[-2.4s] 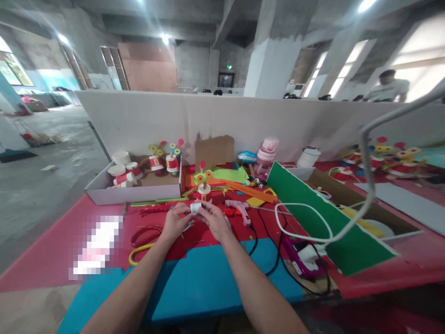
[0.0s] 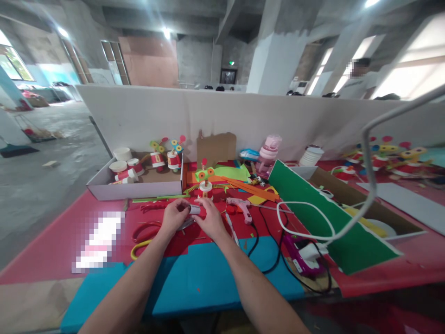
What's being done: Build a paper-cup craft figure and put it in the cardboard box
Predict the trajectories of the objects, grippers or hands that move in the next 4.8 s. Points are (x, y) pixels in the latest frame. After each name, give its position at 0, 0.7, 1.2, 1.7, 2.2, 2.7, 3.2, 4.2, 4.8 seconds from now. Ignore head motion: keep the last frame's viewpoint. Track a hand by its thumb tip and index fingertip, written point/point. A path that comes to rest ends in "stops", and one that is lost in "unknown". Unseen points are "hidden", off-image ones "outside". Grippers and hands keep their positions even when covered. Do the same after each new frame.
small white paper tube: (195, 211) (194, 213) (194, 214) (202, 206) (197, 210) (197, 202) stops
left hand: (188, 209)/(189, 207) (190, 211)/(191, 210) (187, 212)/(193, 211) (184, 198)/(185, 203) (198, 212)/(195, 202) (191, 204)/(193, 193) (184, 196)/(198, 192) (196, 207)/(193, 198) (196, 208)/(196, 207)
right hand: (194, 214)/(194, 201) (193, 215)/(193, 211) (191, 221)/(191, 205) (195, 208)/(197, 204) (197, 216)/(192, 200) (198, 205)/(197, 195) (198, 206)/(197, 196) (201, 203)/(203, 200) (199, 207)/(197, 201)

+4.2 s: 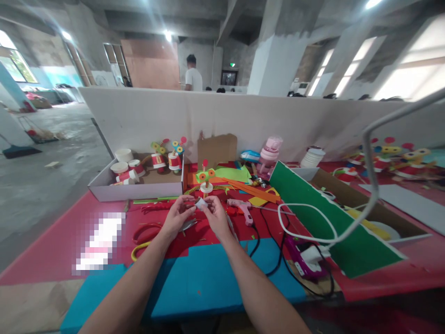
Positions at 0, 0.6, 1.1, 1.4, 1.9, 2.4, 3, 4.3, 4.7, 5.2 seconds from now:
small white paper tube: (201, 204) (199, 205) (195, 202) (198, 203) (201, 206) (204, 201) (207, 199) stops
scissors with red and yellow handles: (161, 237) (161, 237) (161, 237) (161, 237) (161, 237) (166, 237) (163, 234) (182, 229) stops
left hand: (197, 208)/(194, 199) (197, 209)/(197, 209) (192, 205)/(191, 206) (195, 207)/(193, 201) (200, 207)/(198, 205) (147, 248)/(160, 227) (166, 245)/(168, 226) (173, 241)/(180, 221) (176, 239)/(181, 221) (175, 238)/(181, 223)
right hand: (202, 205)/(204, 201) (200, 208)/(198, 202) (200, 206)/(200, 202) (204, 206)/(203, 207) (203, 204)/(204, 200) (207, 202)/(205, 196) stops

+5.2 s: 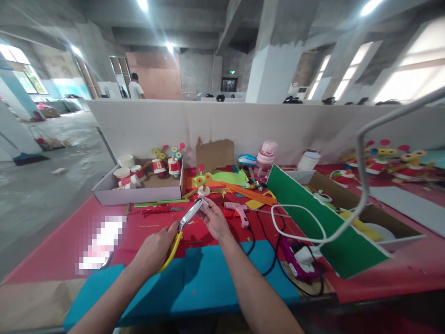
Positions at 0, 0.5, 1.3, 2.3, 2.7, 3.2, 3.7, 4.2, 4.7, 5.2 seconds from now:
scissors with red and yellow handles: (179, 229) (178, 229) (174, 226) (175, 230) (176, 231) (177, 231) (177, 232) (179, 232) (166, 234) (161, 239)
left hand: (173, 239)/(179, 225) (172, 243)/(179, 228) (170, 238)/(174, 222) (170, 241)/(176, 226) (170, 241)/(176, 227) (170, 244)/(177, 231) (171, 247)/(179, 234) (173, 245)/(179, 232) (160, 241)/(166, 232) (199, 210)/(201, 202)
right hand: (204, 204)/(201, 196) (203, 205)/(201, 196) (203, 205)/(204, 197) (197, 209)/(198, 201) (197, 209)/(198, 200) (196, 209)/(197, 201) (197, 209)/(198, 201) (197, 209)/(198, 201) (211, 199)/(209, 198) (202, 203)/(199, 203)

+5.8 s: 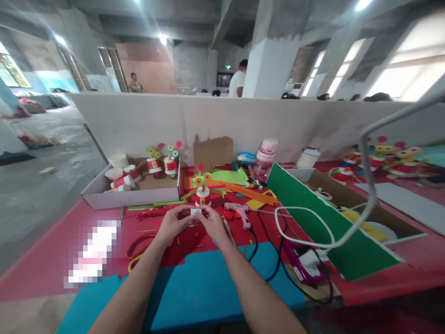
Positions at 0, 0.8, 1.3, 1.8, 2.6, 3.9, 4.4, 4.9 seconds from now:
left hand: (195, 216)/(195, 209) (196, 218)/(195, 208) (191, 217)/(191, 212) (188, 219)/(190, 218) (188, 219)/(191, 218) (188, 216)/(190, 214) stops
right hand: (196, 212)/(196, 208) (199, 210)/(197, 208) (196, 215)/(195, 210) (193, 218)/(194, 214) (193, 217)/(195, 214) (194, 215)/(194, 211) (239, 194)/(238, 196) (247, 202)/(250, 198)

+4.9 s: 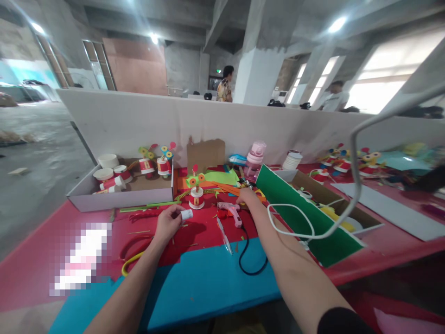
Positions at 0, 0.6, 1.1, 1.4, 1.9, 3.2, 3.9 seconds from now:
small white paper tube: (186, 214) (185, 213) (162, 206) (154, 201) (184, 218) (185, 215) (187, 213)
yellow craft sheet: hidden (243, 184) (170, 217) (182, 215) (186, 212) stops
left hand: (183, 216)/(185, 212) (182, 216)/(184, 211) (170, 207)/(168, 205) (158, 201)/(156, 199) (180, 217)/(180, 215) (187, 215)/(184, 209) (188, 214)/(185, 210)
right hand: (238, 201)/(241, 197) (247, 184)/(248, 179) (179, 220)/(182, 217) (183, 219)/(183, 213) (189, 211)/(187, 215) (189, 211)/(188, 207) (190, 211)/(190, 208)

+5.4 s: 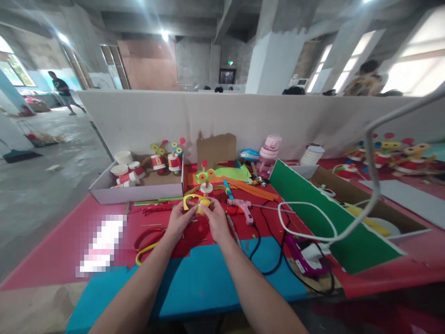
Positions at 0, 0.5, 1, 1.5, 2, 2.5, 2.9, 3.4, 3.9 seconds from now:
scissors with red and yellow handles: (163, 238) (163, 238) (167, 238) (160, 236) (177, 232) (177, 230) (180, 227) (181, 228) (172, 217)
left hand: (198, 206)/(194, 207) (190, 208)/(191, 206) (161, 243)/(166, 233) (155, 248)/(161, 230) (171, 245)/(175, 229) (172, 243)/(178, 227) (176, 240)/(180, 226) (177, 240)/(183, 230) (173, 230)/(176, 210)
right hand: (202, 205)/(207, 199) (205, 202)/(209, 198) (205, 202)/(205, 197) (207, 202)/(207, 195) (210, 200)/(210, 197) (202, 205)/(203, 199) stops

